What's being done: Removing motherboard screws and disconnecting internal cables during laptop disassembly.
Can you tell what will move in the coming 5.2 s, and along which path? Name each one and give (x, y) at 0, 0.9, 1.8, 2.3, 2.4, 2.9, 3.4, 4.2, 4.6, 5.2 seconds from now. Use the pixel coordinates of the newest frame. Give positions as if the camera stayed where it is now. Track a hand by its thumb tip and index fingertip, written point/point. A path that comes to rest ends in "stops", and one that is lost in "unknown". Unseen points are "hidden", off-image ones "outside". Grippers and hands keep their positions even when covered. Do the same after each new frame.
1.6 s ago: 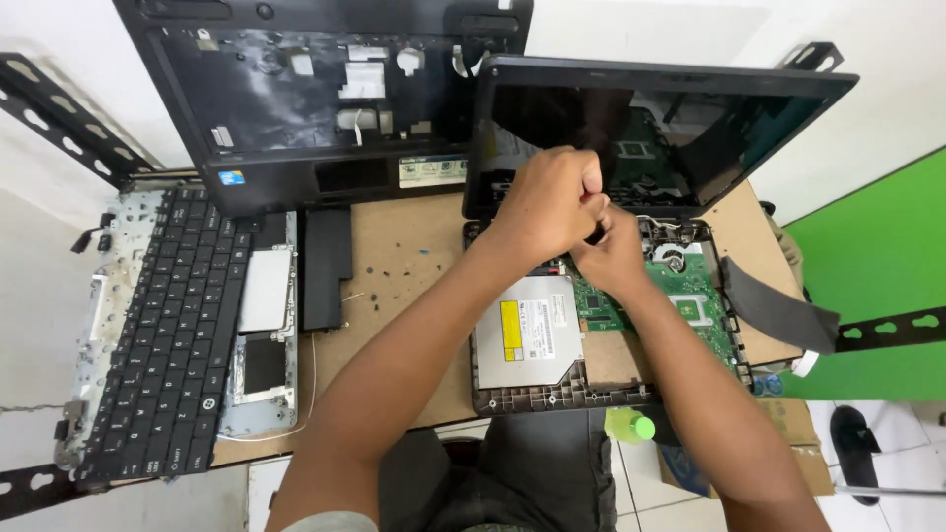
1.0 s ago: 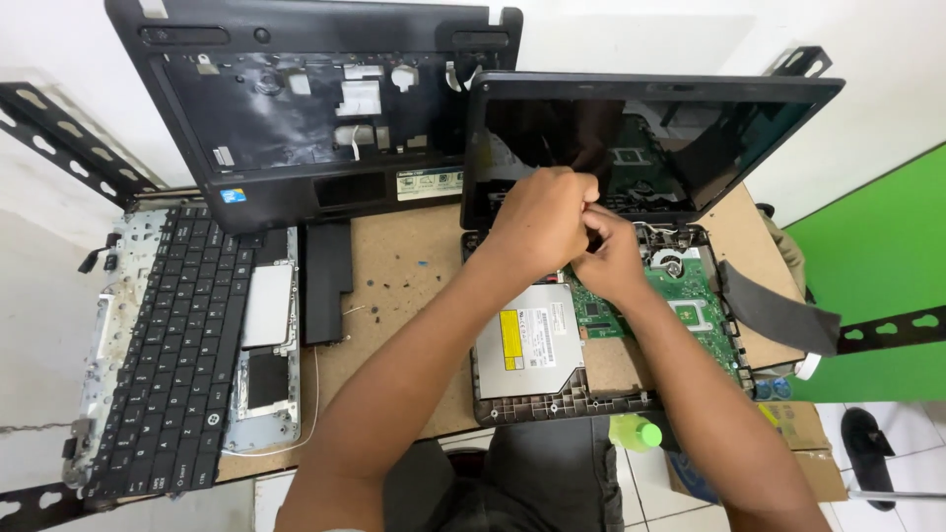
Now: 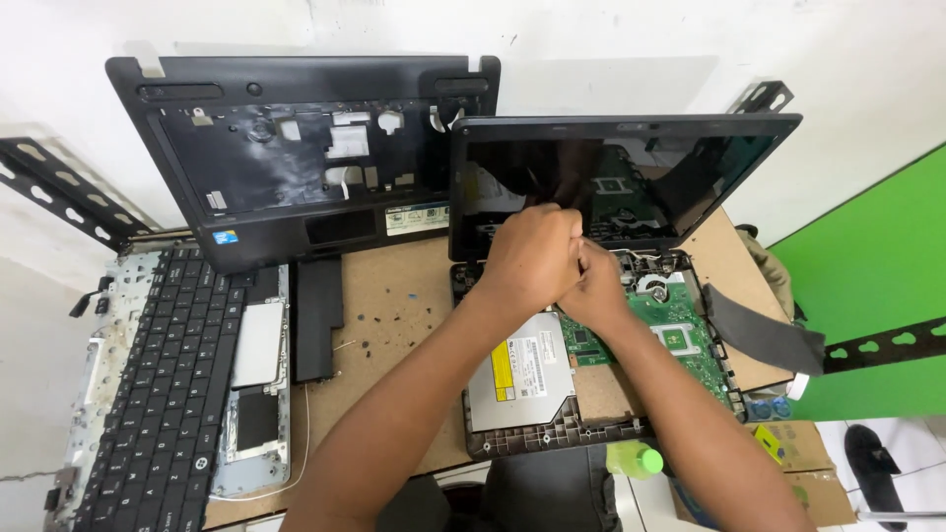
right hand: (551, 258)/(570, 281) (556, 271)/(561, 280) (553, 268)/(560, 275) (555, 266)/(554, 280) (557, 267)/(557, 281) (556, 270)/(565, 286) (561, 271)/(563, 281) (566, 274)/(583, 277) (558, 273)/(585, 277) (550, 267)/(582, 274)

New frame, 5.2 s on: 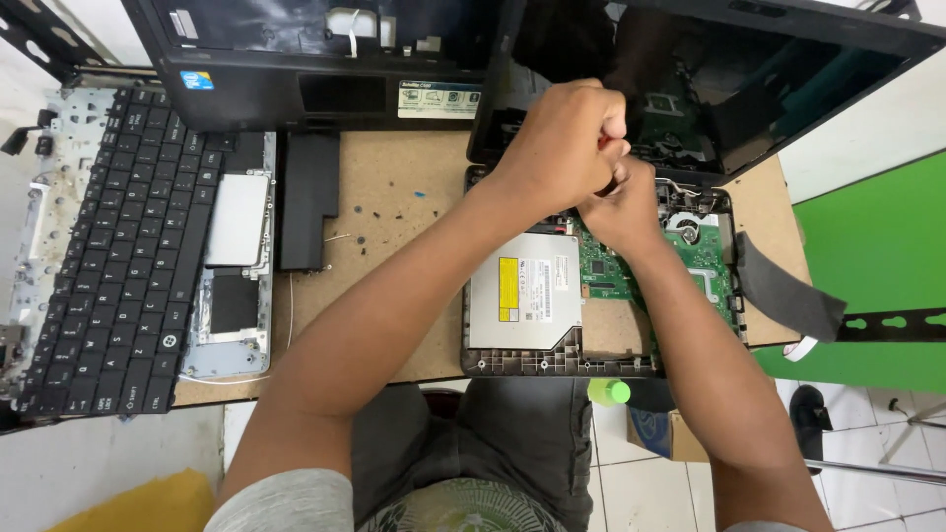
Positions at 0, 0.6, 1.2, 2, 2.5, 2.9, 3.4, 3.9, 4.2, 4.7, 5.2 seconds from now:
left hand: (609, 143)/(592, 148) (617, 149)/(610, 160) (596, 143)/(602, 149) (590, 142)/(590, 151) (594, 142)/(600, 152) (597, 143)/(607, 155) (578, 157)/(567, 164) (549, 184)/(543, 186) (552, 188)/(551, 193) (548, 192)/(546, 199) (547, 192)/(543, 201)
right hand: (583, 182)/(619, 195) (593, 186)/(613, 201) (585, 184)/(604, 193) (577, 180)/(592, 188) (584, 183)/(607, 195) (584, 187)/(602, 200) (586, 163)/(587, 170) (589, 161)/(586, 164) (589, 161)/(586, 163) (576, 176)/(578, 177) (575, 173)/(580, 171)

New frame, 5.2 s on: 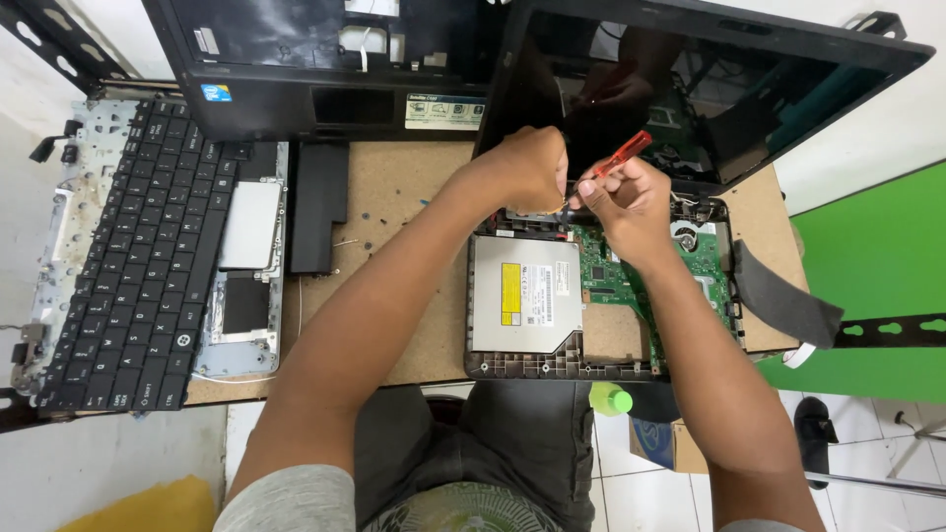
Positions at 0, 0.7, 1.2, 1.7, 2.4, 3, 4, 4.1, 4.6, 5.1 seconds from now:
left hand: (550, 198)/(546, 207) (546, 200)/(551, 205) (542, 201)/(558, 191) (566, 196)/(566, 198) (460, 235)/(451, 243) (426, 247)/(416, 254) (450, 245)/(451, 237) (422, 256)/(433, 247) (400, 310)/(407, 291) (366, 253)/(376, 242)
right hand: (577, 180)/(582, 177) (580, 179)/(583, 175) (583, 177)/(588, 174) (591, 170)/(597, 168) (590, 171)/(595, 170) (580, 175)/(587, 176) (602, 167)/(620, 182) (590, 174)/(611, 187) (579, 180)/(594, 179) (583, 174)/(592, 176)

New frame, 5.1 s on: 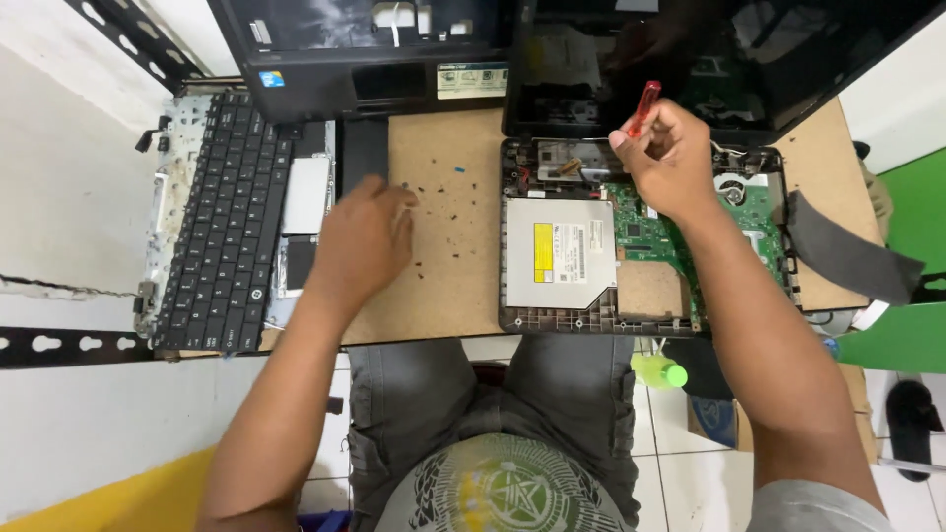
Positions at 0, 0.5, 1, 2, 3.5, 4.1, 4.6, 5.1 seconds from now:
red-handled screwdriver: (640, 114) (637, 118) (635, 117) (636, 116) (675, 107) (722, 101) (766, 95) (774, 119)
laptop with glossy black screen: (687, 65) (687, 65) (687, 65) (687, 65) (687, 65) (693, 86) (698, 103) (713, 113)
left hand: (403, 217)/(413, 207) (383, 199)/(397, 196) (406, 224)/(404, 224) (412, 191)/(417, 190) (552, 343)/(530, 266) (550, 338)/(528, 273) (549, 336)/(528, 285) (549, 339)/(528, 289)
right hand: (614, 131)/(623, 132) (611, 138)/(613, 130) (611, 136)/(612, 131) (610, 137)/(611, 133) (665, 112)/(644, 116) unknown

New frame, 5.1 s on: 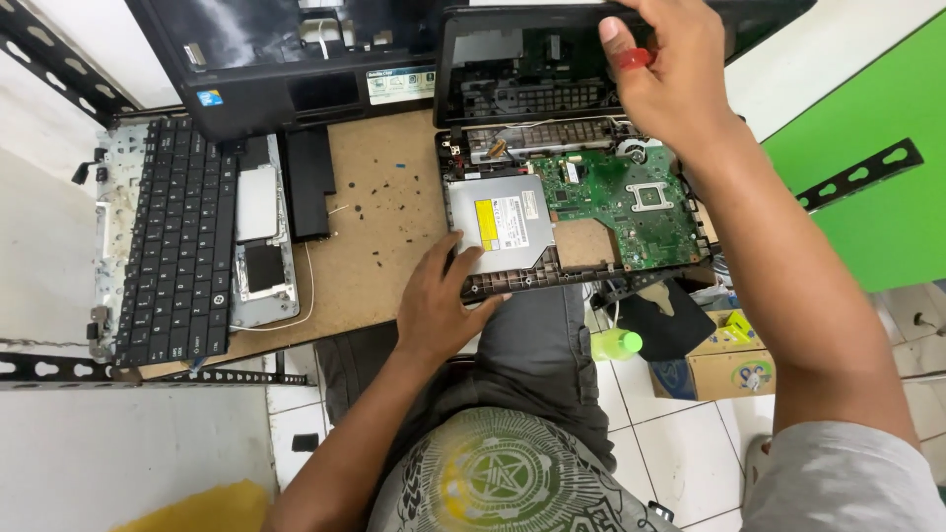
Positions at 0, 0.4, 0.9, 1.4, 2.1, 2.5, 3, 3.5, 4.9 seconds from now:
red-handled screwdriver: (633, 59) (618, 107) (620, 124) (647, 126) (638, 134) (639, 131) (616, 174) (631, 141) (606, 142)
thin white antenna cable: (569, 120) (569, 120) (569, 120) (569, 130) (579, 137) (582, 132) (583, 151) (575, 128) (567, 121)
left hand: (504, 294)/(478, 252) (500, 292)/(477, 253) (508, 293)/(482, 247) (509, 171)/(498, 143) (531, 178)/(534, 173) (541, 170)/(540, 172) (567, 170)/(569, 175) (536, 146)/(534, 153) (542, 150)/(540, 153)
right hand: (616, 23)/outside (607, 110)/(600, 105) (609, 128)/(600, 121) (623, 129)/(617, 121) (623, 130)/(615, 125) (623, 124)/(617, 112) (583, 176)/(575, 159) (613, 151)/(608, 132) (599, 147)/(589, 136)

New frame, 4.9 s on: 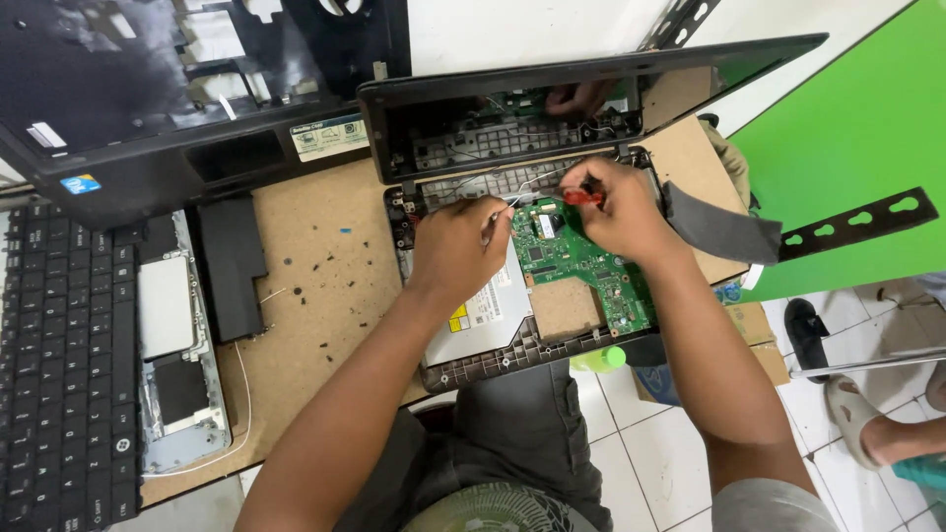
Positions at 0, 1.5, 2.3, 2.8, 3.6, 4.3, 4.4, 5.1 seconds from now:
red-handled screwdriver: (581, 197) (581, 190) (568, 192) (636, 154) (580, 195) (574, 191) stops
right hand: (573, 200)/(561, 190) (553, 194)/(549, 190) (557, 190)/(547, 192) (593, 166)/(590, 160) (560, 193)/(553, 195) stops

